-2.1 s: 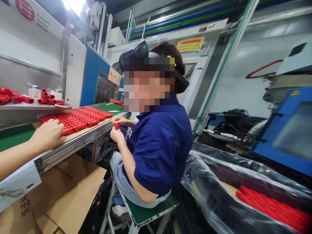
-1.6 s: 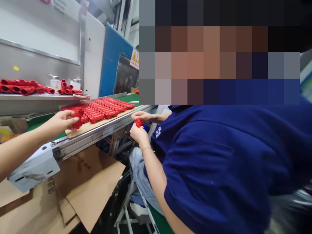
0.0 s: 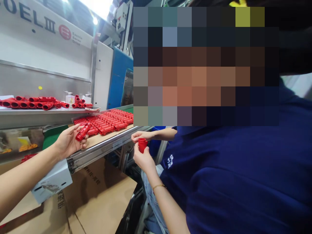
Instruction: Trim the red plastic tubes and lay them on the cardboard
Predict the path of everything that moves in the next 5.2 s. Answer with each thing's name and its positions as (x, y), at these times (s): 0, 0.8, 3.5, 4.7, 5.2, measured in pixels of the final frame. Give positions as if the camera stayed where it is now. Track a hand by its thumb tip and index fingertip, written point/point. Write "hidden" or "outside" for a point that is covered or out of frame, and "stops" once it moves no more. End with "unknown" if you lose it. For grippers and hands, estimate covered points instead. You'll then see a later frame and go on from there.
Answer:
red plastic tube: (83, 132) (88, 128) hidden hidden hidden
left hand: (83, 129)/(85, 130) (91, 136)/(94, 121) unknown
right hand: (141, 143)/(135, 156) (136, 137)/(144, 152) unknown

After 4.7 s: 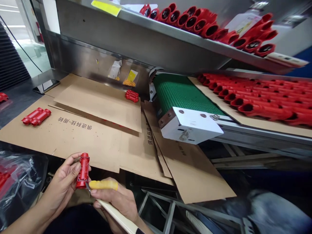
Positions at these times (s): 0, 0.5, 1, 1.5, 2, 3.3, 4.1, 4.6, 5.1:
red plastic tube: (83, 170) (86, 172) (92, 172) (92, 175) (93, 175) (91, 175) (92, 171) stops
cream-handled trimming knife: (117, 215) (108, 220) (124, 203) (118, 209) (122, 211) (138, 223) (132, 213) (139, 201) (137, 208)
left hand: (83, 163)/(83, 155) (86, 163)/(86, 157) (92, 171)/(88, 167) (96, 177)/(91, 172) (95, 177)/(91, 171) (100, 175)/(94, 168) (97, 168)/(89, 156) (97, 169)/(89, 151) (95, 171)/(86, 152)
right hand: (96, 200)/(90, 195) (93, 200)/(90, 200) (104, 186)/(102, 177) (102, 189)/(100, 182) (104, 190)/(102, 183) (110, 195)/(107, 187) (111, 194)/(108, 186) (112, 188)/(111, 182) (111, 190)/(110, 183)

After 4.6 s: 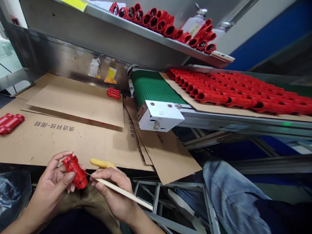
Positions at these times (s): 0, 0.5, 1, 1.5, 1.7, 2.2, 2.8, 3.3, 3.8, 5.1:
red plastic tube: (76, 172) (75, 172) (75, 169) (77, 175) (76, 176) (74, 172) (74, 172) (74, 170) (75, 182) (81, 182)
cream-handled trimming knife: (119, 190) (118, 197) (103, 208) (122, 184) (121, 184) (122, 190) (119, 195) (118, 187) (107, 176) (113, 203)
left hand: (77, 168)/(71, 153) (76, 171)/(68, 154) (74, 163)/(70, 154) (77, 170)/(74, 154) (76, 171)/(74, 154) (75, 169)/(71, 153) (72, 168)/(70, 152) (75, 167)/(70, 154) (74, 179)/(72, 162) (79, 180)/(75, 165)
right hand: (94, 184)/(92, 179) (93, 186)/(91, 179) (91, 193)/(85, 185) (97, 178)/(93, 178) (96, 180)/(92, 179) (96, 182)/(92, 181) (93, 184)/(90, 180) (95, 176)/(94, 173) (101, 176)/(96, 178) (90, 185)/(87, 176)

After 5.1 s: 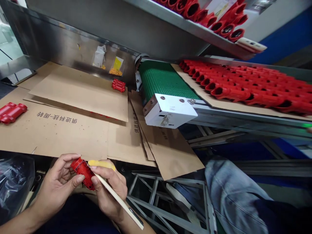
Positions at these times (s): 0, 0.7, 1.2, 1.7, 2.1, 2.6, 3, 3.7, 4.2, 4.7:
red plastic tube: (84, 174) (83, 172) (85, 174) (85, 173) (87, 175) (86, 180) (86, 174) (87, 173) (86, 173) (84, 177)
cream-handled trimming knife: (117, 197) (118, 203) (126, 194) (124, 202) (133, 189) (132, 186) (140, 191) (115, 167) (120, 184) (121, 157)
left hand: (82, 172)/(78, 158) (83, 173)/(79, 157) (83, 173)/(81, 157) (85, 174)/(81, 159) (86, 170)/(85, 157) (87, 173)/(87, 160) (83, 169)/(85, 155) (84, 176)/(90, 162) (85, 169)/(84, 154) (88, 162)/(92, 150)
right hand: (93, 178)/(91, 170) (95, 179)/(92, 171) (101, 176)/(97, 171) (99, 177)/(95, 171) (105, 174)/(102, 170) (104, 171)/(100, 168) (112, 170)/(108, 167) (97, 167)/(96, 172) (101, 185)/(104, 189) (98, 160)/(97, 163)

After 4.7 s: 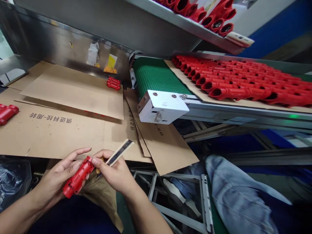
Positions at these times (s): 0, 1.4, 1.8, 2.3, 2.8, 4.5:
red plastic tube: (78, 177) (79, 167) (79, 168) (79, 169) (78, 164) (74, 166)
cream-handled trimming knife: (116, 155) (100, 203) (99, 204) (104, 206) (133, 186) (97, 201)
left hand: (82, 161)/(88, 150) (75, 156)/(86, 160) (75, 157)/(86, 161) (76, 158)/(84, 167) (74, 158)/(79, 168) (69, 159)/(80, 158)
right hand: (93, 159)/(91, 162) (77, 187)/(71, 174) (76, 187)/(73, 173) (79, 184)/(70, 176) (108, 175)/(106, 167) (72, 184)/(66, 180)

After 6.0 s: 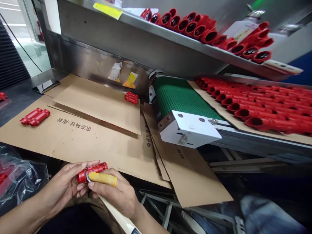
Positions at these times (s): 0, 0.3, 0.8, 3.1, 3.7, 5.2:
red plastic tube: (92, 172) (91, 171) (91, 175) hidden (51, 122) (51, 122)
cream-handled trimming knife: (116, 214) (115, 215) (106, 225) (152, 173) (138, 192) (126, 233)
red plastic tube: (131, 99) (131, 99) (131, 99) hidden (104, 186) (87, 175)
red plastic tube: (132, 95) (132, 95) (132, 95) hidden (112, 101) (112, 101)
right hand: (93, 193)/(86, 184) (93, 193)/(85, 183) (89, 189)/(87, 187) (141, 157)/(137, 155) (117, 179)/(116, 183) (100, 211)/(97, 199)

